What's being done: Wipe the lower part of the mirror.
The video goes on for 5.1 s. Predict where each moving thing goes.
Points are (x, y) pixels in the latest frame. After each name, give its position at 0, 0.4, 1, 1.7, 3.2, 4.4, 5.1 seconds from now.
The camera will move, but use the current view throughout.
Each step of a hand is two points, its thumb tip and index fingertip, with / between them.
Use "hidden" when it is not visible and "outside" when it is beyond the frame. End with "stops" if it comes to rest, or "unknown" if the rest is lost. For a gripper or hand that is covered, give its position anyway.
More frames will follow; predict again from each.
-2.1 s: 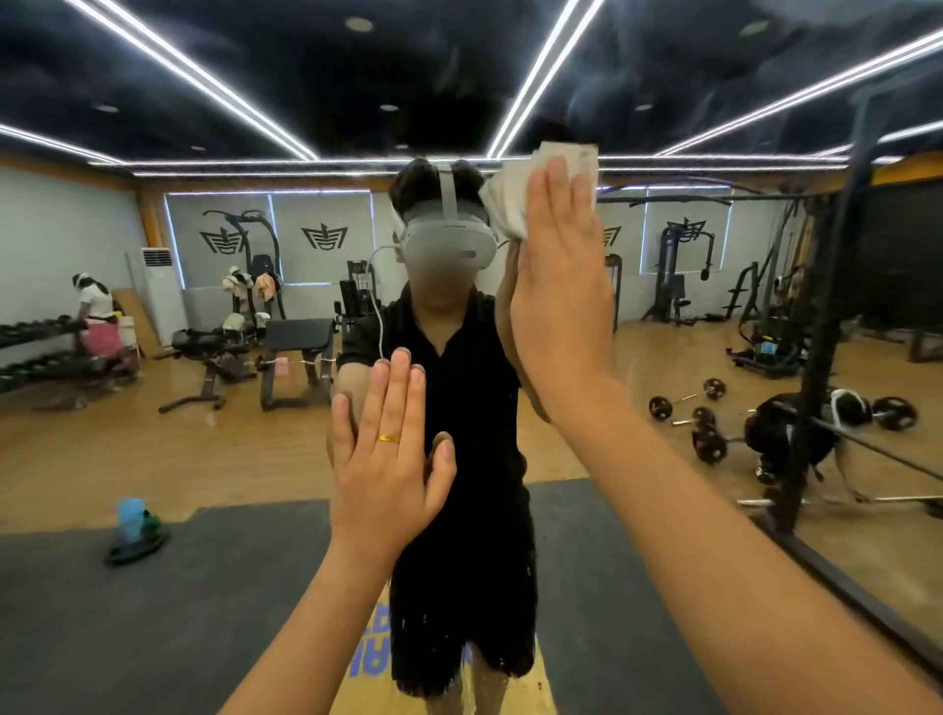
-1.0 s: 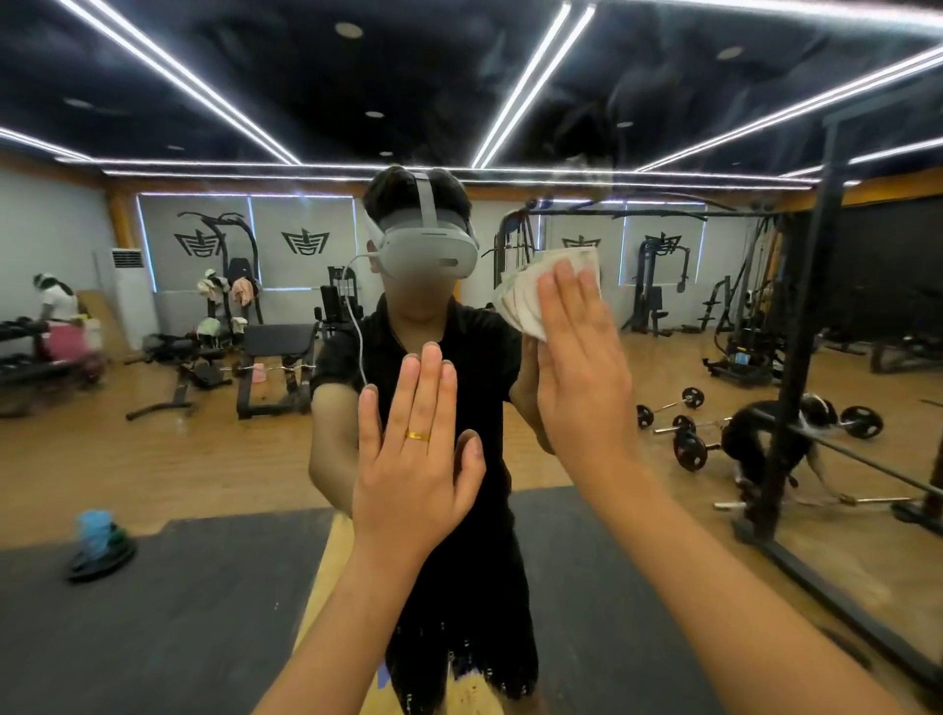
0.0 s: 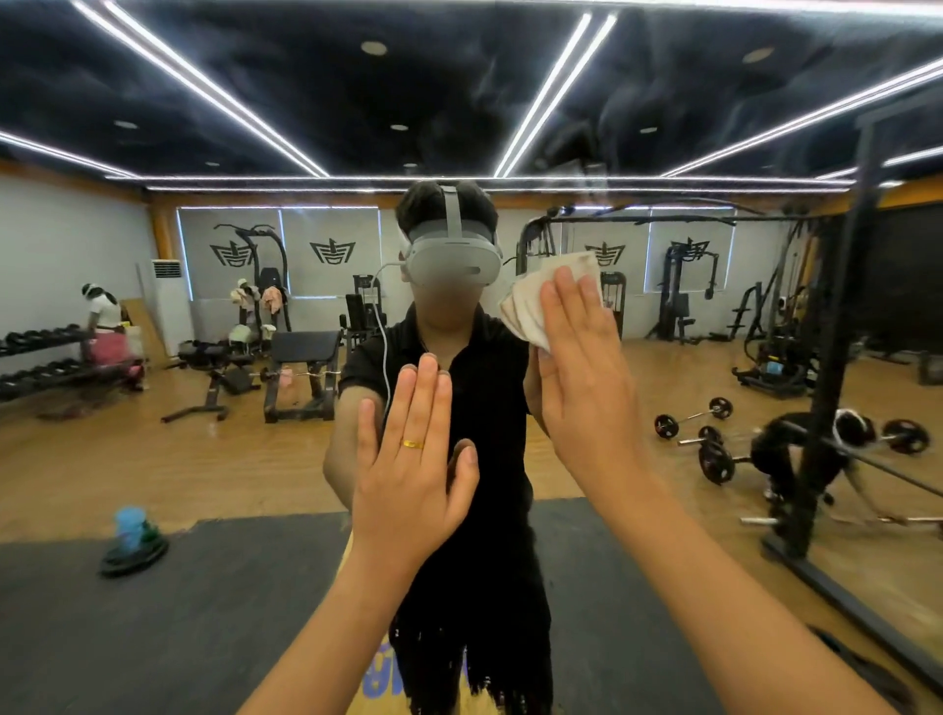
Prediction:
folded white cleaning cloth: (550, 296) (579, 151) (597, 216) (365, 245) (669, 234) (685, 118) (697, 276)
left hand: (459, 433)/(431, 370) (461, 437)/(435, 371) (462, 436)/(435, 372) (461, 434)/(433, 372) (580, 402)/(564, 336) stops
right hand: (552, 344)/(556, 277) (581, 198)/(599, 120) (596, 264)/(616, 193) (417, 297)/(368, 232) (667, 280)/(685, 208) (688, 171)/(706, 79) (693, 323)/(715, 252)

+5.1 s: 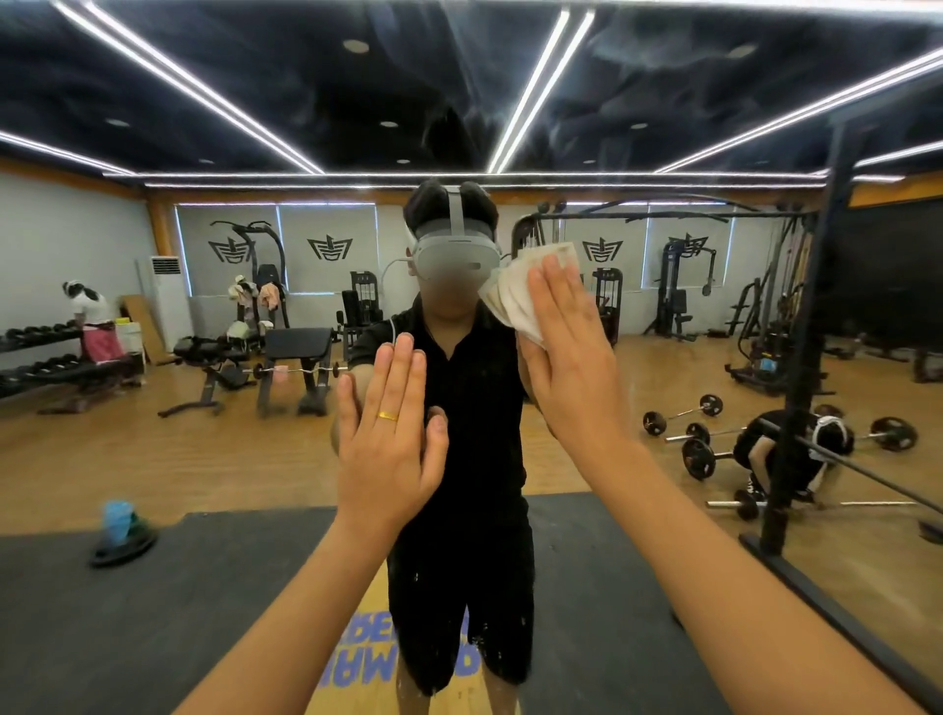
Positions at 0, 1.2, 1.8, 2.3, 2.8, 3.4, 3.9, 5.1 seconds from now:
folded white cleaning cloth: (530, 289) (542, 295) (581, 185) (388, 222) (545, 198) (438, 374) (570, 278) (608, 196)
left hand: (428, 409)/(408, 349) (583, 336)/(552, 283) (594, 233)/(598, 169) (411, 265)/(397, 187) (556, 244)/(564, 173) (476, 406)/(450, 352) (605, 321)/(589, 255) (633, 246)/(627, 176)
right hand: (531, 333)/(544, 267) (653, 413)/(671, 359) (654, 414)/(669, 362) (655, 417)/(668, 363) (654, 415)/(665, 361) (656, 417)/(665, 360) (732, 413)/(752, 354) (741, 412)/(754, 356)

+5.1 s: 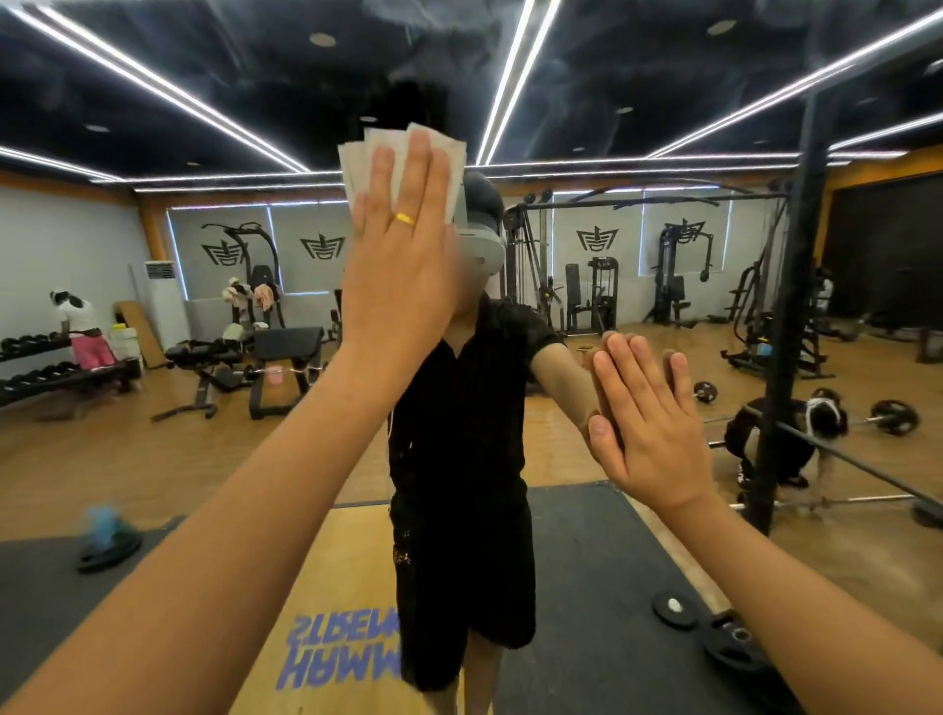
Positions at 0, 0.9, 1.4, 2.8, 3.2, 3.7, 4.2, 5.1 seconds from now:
folded white cleaning cloth: (402, 175) (494, 248) (464, 242) (487, 192) (261, 63) (590, 143) (398, 58) (626, 67)
left hand: (441, 229)/(424, 153) (533, 289)/(518, 227) (499, 288)/(482, 220) (499, 236)/(503, 162) (292, 99)/(246, 3) (574, 196)/(619, 132) (452, 96)/(416, 1) (621, 139)/(662, 62)

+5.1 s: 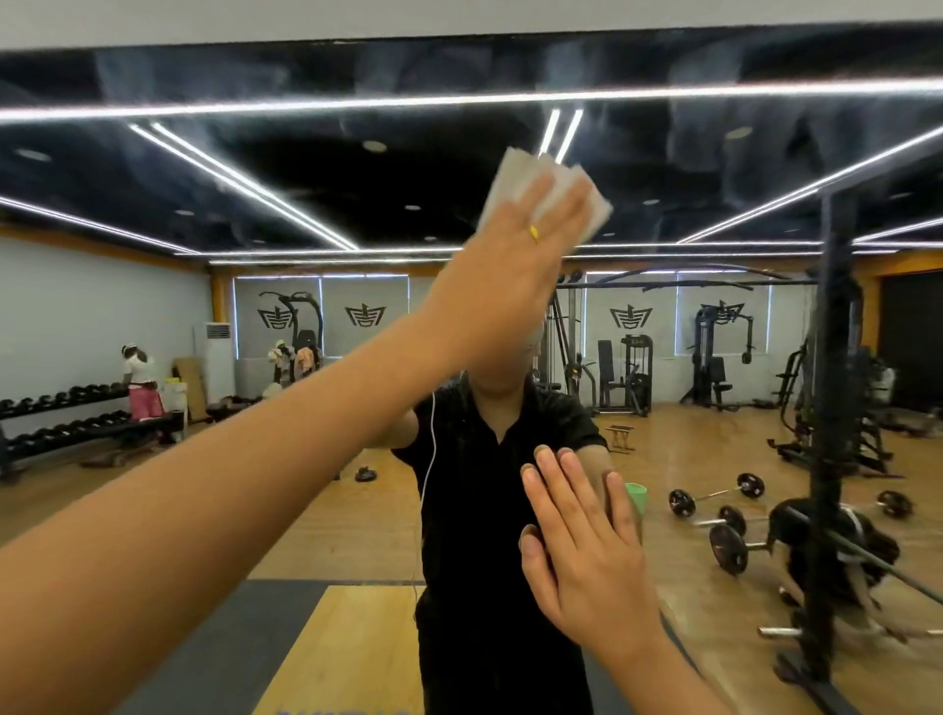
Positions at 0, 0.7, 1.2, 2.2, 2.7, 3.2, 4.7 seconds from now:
folded white cleaning cloth: (545, 202) (474, 340) (473, 233) (445, 424) (426, 332) (422, 289) (567, 391)
left hand: (546, 263)/(580, 198) (496, 393)/(493, 326) (503, 280)/(491, 211) (485, 466)/(470, 402) (445, 370)/(436, 305) (463, 324)/(436, 260) (593, 434)/(582, 371)
right hand: (532, 525)/(534, 461) (533, 522)/(536, 459) (533, 524)/(537, 461) (540, 530)/(538, 464) (555, 527)/(542, 467) (554, 532)/(541, 470) (639, 523)/(623, 463)

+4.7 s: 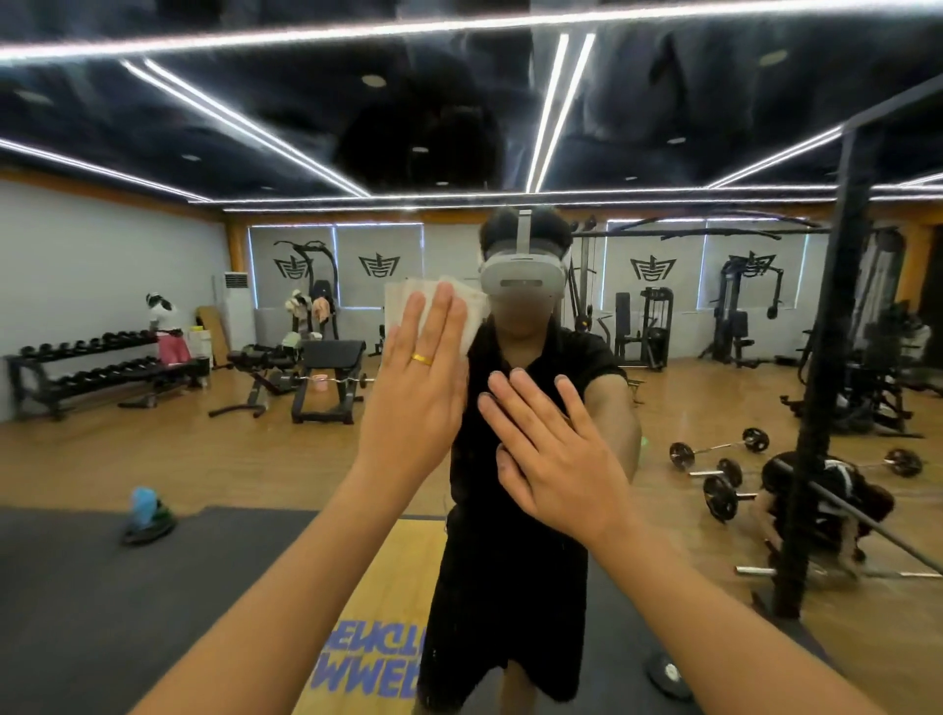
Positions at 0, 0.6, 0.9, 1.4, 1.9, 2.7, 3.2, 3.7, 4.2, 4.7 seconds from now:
folded white cleaning cloth: (435, 318) (447, 261) (344, 142) (416, 260) (329, 186) (468, 157) (483, 137) (496, 128) (497, 241) (363, 125)
left hand: (459, 360)/(450, 300) (467, 304)/(466, 239) (361, 183)/(348, 106) (428, 308)/(432, 234) (355, 223)/(337, 164) (502, 193)/(501, 127) (520, 177)/(514, 100) (528, 170)/(525, 93) (527, 282)/(528, 213) (394, 165)/(373, 88)
right hand: (506, 442)/(493, 388) (503, 446)/(492, 390) (505, 445)/(493, 390) (505, 444)/(494, 388) (503, 444)/(490, 390) (614, 466)/(607, 410) stops

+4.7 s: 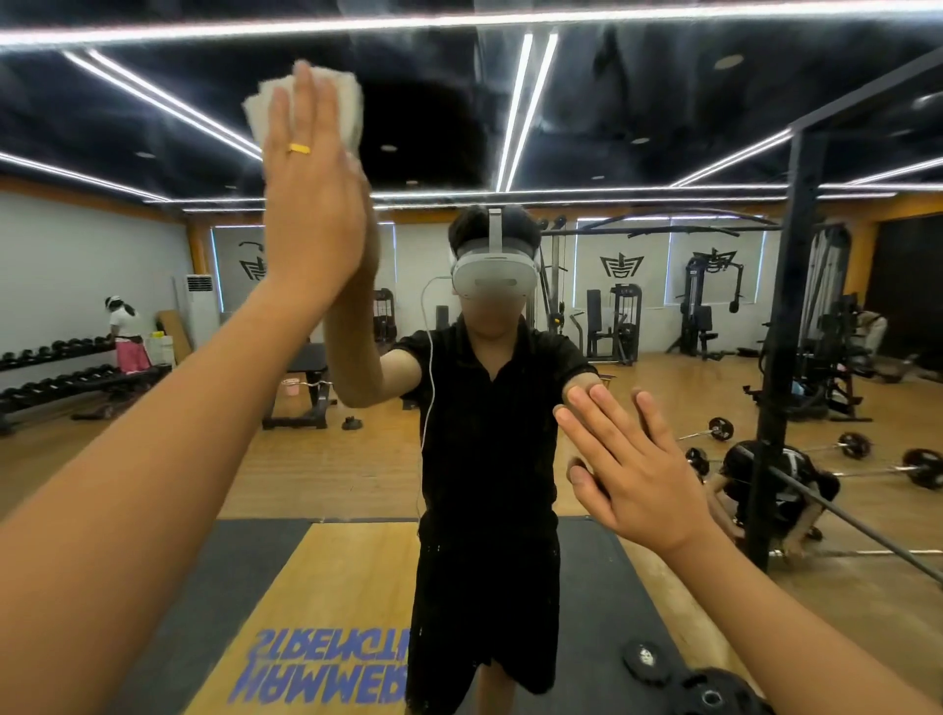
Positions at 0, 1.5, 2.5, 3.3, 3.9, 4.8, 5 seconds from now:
folded white cleaning cloth: (305, 115) (474, 252) (492, 139) (464, 186) (486, 210) (445, 155) (472, 194)
left hand: (339, 157)/(314, 77) (509, 287)/(493, 222) (529, 171)/(508, 104) (495, 225)/(480, 157) (521, 249)/(510, 181) (465, 194)/(453, 121) (502, 234)/(485, 162)
right hand: (576, 454)/(567, 401) (646, 431)/(634, 372) stops

